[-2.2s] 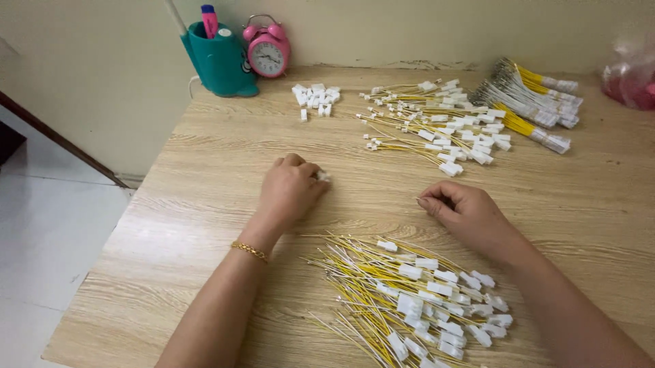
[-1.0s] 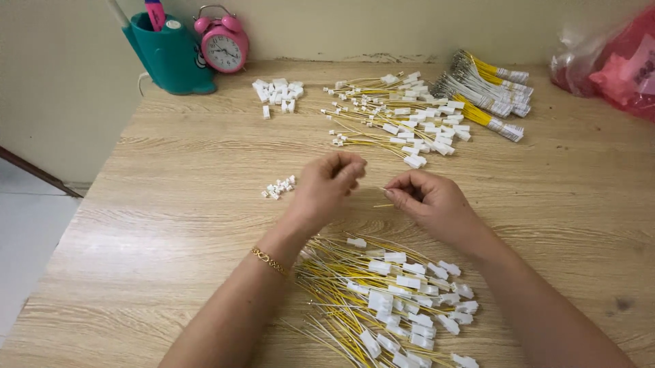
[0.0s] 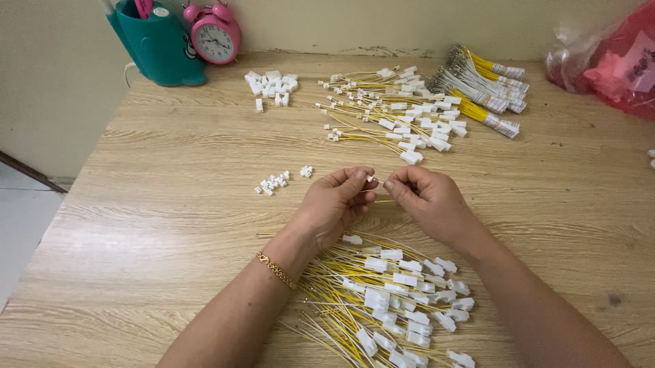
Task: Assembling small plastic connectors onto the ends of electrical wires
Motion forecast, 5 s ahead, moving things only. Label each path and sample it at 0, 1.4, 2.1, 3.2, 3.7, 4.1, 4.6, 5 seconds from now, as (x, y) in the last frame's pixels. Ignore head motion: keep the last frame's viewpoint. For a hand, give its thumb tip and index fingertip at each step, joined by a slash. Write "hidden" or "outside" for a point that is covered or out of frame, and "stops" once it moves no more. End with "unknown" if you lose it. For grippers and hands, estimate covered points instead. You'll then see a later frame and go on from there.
yellow and white wire pair with plug: (389, 200) (391, 205) (391, 205) (382, 182) (382, 183) stops
left hand: (362, 171)/(370, 174) (371, 178)/(376, 180) (375, 183)/(377, 177) (365, 177)/(364, 171) (365, 180)/(364, 171) (366, 181)/(364, 171) stops

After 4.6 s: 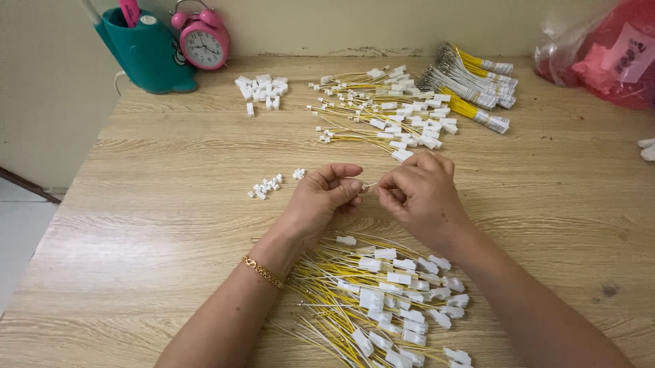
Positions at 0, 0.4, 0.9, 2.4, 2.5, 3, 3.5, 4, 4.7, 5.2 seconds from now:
yellow and white wire pair with plug: (375, 185) (373, 187) (373, 187) (372, 186) (373, 186) (374, 188) (375, 189) (375, 190) (377, 193) (376, 154)
small white connector: (364, 187) (365, 187) (364, 188) (361, 185) (362, 185) (365, 188) (365, 189) (366, 190) (369, 191) (344, 139)
left hand: (360, 184)/(358, 172) (361, 185)/(358, 172) (360, 185)/(356, 172) (354, 182)/(351, 169) (356, 183)/(353, 170) (359, 186)/(355, 174) (360, 186)/(358, 176) (360, 187)/(357, 175) (366, 189)/(360, 175) (343, 148)/(336, 133)
right hand: (378, 190)/(384, 193) (379, 190)/(386, 194) (377, 189)/(382, 191) (380, 189)/(384, 190) (379, 191)/(384, 192) (379, 191)/(384, 193) (380, 192)/(384, 193) (378, 192)/(385, 196) (376, 192)/(383, 195) (392, 190)/(389, 181)

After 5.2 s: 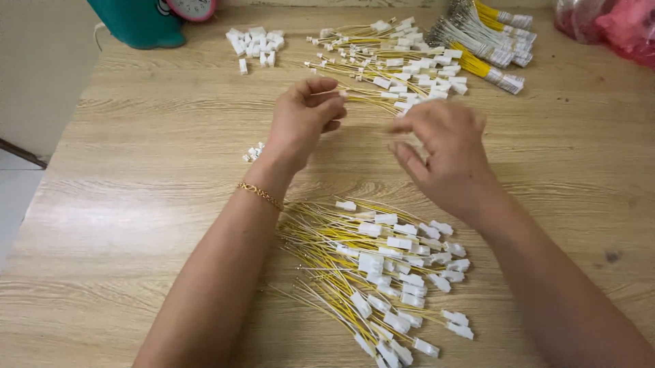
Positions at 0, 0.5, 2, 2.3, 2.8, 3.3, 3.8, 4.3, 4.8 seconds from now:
yellow and white wire pair with plug: (377, 103) (381, 121) stops
small white connector: (343, 93) (340, 106) stops
yellow and white wire pair with plug: hidden hidden (345, 170) (335, 170) (323, 144) (364, 147) (355, 158) (369, 149) (366, 154)
left hand: (342, 104)/(334, 88) (340, 143)/(342, 122) (332, 175)/(339, 161) (322, 172)/(328, 167) (311, 150)/(316, 146) (322, 154)/(327, 148) (346, 160)/(345, 139) (292, 139)/(291, 126) (303, 137)/(300, 131)
right hand: (392, 148)/(390, 138) (344, 204)/(356, 199) (366, 176)/(361, 168) (373, 173)/(362, 162) (367, 165)/(366, 134) (408, 145)/(405, 138) (360, 160)/(354, 161) (376, 157)/(374, 157) (372, 160)/(369, 160)

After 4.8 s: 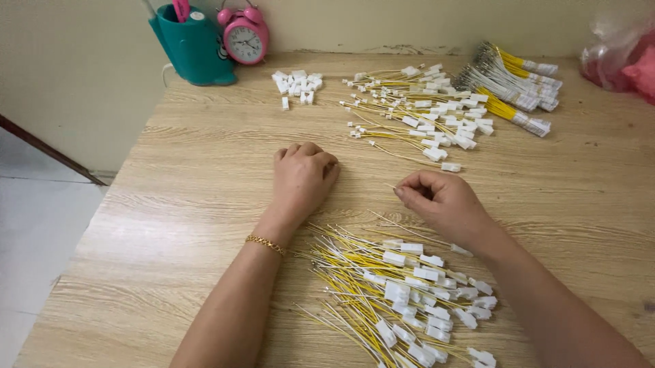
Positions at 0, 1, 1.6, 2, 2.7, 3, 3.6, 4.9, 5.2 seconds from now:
yellow and white wire pair with plug: (396, 189) (401, 200) (402, 202) (402, 203) (403, 205) (403, 207) (401, 205) (397, 185) (398, 185)
small white connector: hidden (381, 183) (381, 185) (383, 187) (384, 190) (385, 191) (390, 192) (382, 186) (383, 187)
left hand: (336, 169)/(333, 163) (377, 186)/(381, 176) (376, 186)/(381, 179) (379, 189)/(381, 182) (383, 191)/(383, 175) (384, 194)/(384, 176) (388, 197)/(386, 177) (376, 188)/(375, 170) (377, 188)/(376, 171)

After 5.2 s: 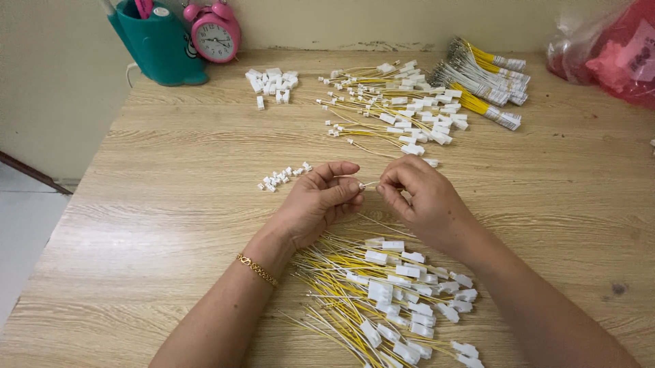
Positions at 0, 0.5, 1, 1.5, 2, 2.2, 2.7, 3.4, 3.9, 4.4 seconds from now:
yellow and white wire pair with plug: (377, 184) (376, 186) (374, 187) (373, 186) (374, 192) (374, 193) (376, 185) (396, 189) (390, 154) (391, 157)
small white connector: (362, 186) (363, 189) (363, 189) (361, 187) (364, 193) (367, 193) (358, 185) (367, 187) (349, 139) (349, 148)
yellow and white wire pair with plug: (394, 228) (394, 228) (394, 228) (394, 228) (394, 228) (394, 228) (394, 228) (394, 228) (394, 228) (416, 245)
left hand: (356, 188)/(355, 170) (359, 190)/(356, 172) (361, 189)/(357, 172) (358, 190)/(354, 171) (361, 195)/(357, 174) (363, 194)/(359, 175) (356, 188)/(351, 165) (365, 190)/(360, 168) (349, 155)/(346, 138) (375, 213)/(381, 197)
right hand: (382, 187)/(388, 192) (381, 191)/(387, 196) (382, 190)/(386, 196) (378, 186)/(381, 192) (373, 195)/(381, 199) (370, 196)/(379, 200) (386, 183)/(380, 187) (375, 191)/(374, 194) (411, 166)/(409, 158) (456, 251)/(454, 233)

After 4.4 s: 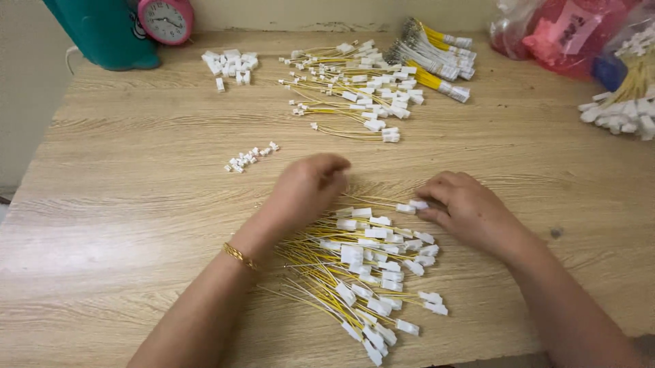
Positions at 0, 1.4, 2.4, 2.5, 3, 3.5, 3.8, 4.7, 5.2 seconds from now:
yellow and white wire pair with plug: (379, 199) (332, 164) (339, 163) (339, 162) (348, 155) (353, 162) (354, 158) (354, 159) (359, 161)
left hand: (343, 184)/(347, 168) (318, 167)/(321, 166) (342, 173)/(340, 163) (330, 156)/(328, 146) (276, 151)/(278, 147) (315, 151)/(316, 143) (333, 149)/(334, 142) (333, 150)/(338, 147) (335, 153)/(339, 148)
right hand: (419, 214)/(416, 198) (413, 156)/(416, 150) (355, 172)/(350, 175) (355, 170)/(352, 174) (356, 167)/(354, 174) (356, 166)/(354, 168) (355, 165)/(353, 160) (358, 159)/(357, 164) (359, 161)/(359, 167)

